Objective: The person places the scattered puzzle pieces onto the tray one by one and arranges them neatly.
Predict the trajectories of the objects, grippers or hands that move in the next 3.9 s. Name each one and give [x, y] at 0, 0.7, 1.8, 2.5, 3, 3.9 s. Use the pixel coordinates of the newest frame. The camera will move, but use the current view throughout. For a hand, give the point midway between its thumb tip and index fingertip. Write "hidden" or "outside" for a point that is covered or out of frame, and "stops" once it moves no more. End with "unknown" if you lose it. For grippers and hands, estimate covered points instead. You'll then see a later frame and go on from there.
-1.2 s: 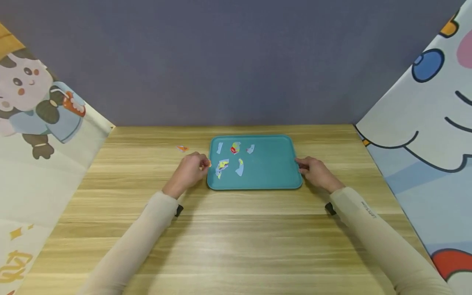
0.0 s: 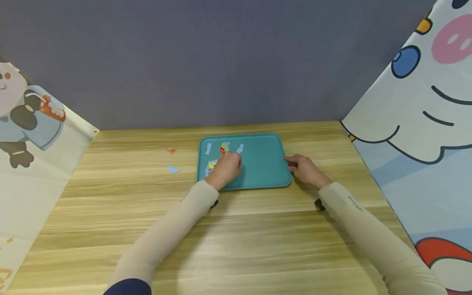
left hand: [241, 168] [243, 166] [215, 154] [175, 168] stops

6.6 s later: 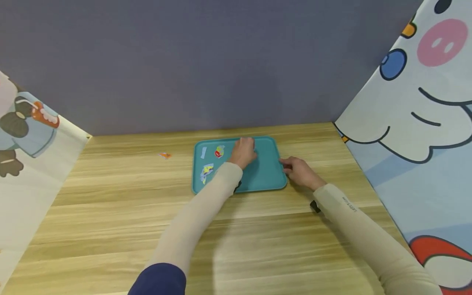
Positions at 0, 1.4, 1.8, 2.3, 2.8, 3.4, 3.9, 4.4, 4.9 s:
left hand: [253, 152] [254, 148] [242, 140] [221, 142] [192, 148] [164, 157] stops

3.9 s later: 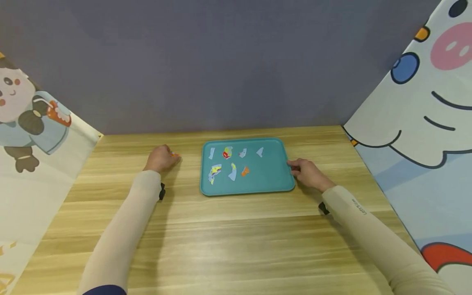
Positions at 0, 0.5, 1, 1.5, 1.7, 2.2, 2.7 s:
orange and pale blue puzzle piece: [176, 156] [177, 155] hidden hidden hidden [183, 149] [196, 145]
left hand: [174, 155] [175, 154] [176, 155] [178, 154] [177, 156] [182, 153] [195, 149]

